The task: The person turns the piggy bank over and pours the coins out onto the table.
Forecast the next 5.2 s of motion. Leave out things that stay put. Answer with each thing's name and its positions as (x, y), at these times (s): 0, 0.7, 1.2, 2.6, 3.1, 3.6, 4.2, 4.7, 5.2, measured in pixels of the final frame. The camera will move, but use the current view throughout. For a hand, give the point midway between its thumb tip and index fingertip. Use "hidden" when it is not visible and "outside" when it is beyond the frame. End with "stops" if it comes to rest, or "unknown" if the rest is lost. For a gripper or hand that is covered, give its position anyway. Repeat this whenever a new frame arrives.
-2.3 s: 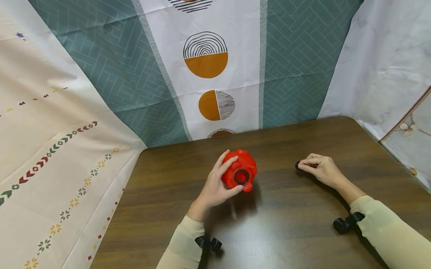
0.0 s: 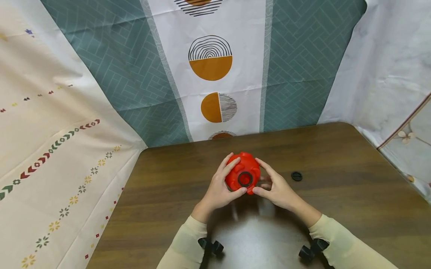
left hand: (242, 174) (236, 170) (237, 168) (234, 163) (235, 164) (237, 166) stops

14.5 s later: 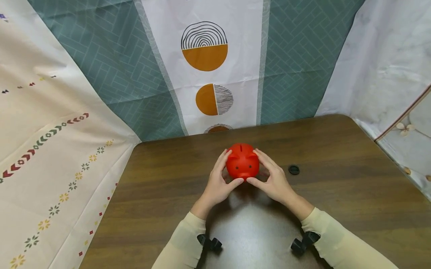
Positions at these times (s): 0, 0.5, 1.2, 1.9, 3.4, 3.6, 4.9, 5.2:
red piggy bank: (242, 162) (242, 164) (243, 162) (242, 162) (242, 161) (242, 161) (237, 149) (238, 152)
left hand: (236, 165) (236, 164) (236, 164) (236, 165) (236, 164) (236, 164) (232, 153) (232, 154)
right hand: (248, 165) (248, 165) (249, 165) (248, 166) (248, 165) (248, 165) (244, 154) (244, 155)

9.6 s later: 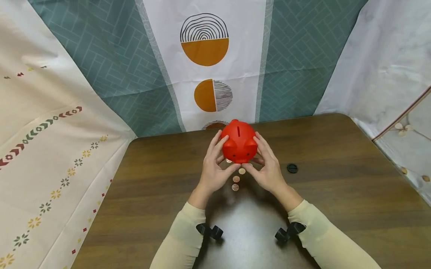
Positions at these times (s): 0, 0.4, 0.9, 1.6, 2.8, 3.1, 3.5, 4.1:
red piggy bank: (239, 142) (238, 152) stops

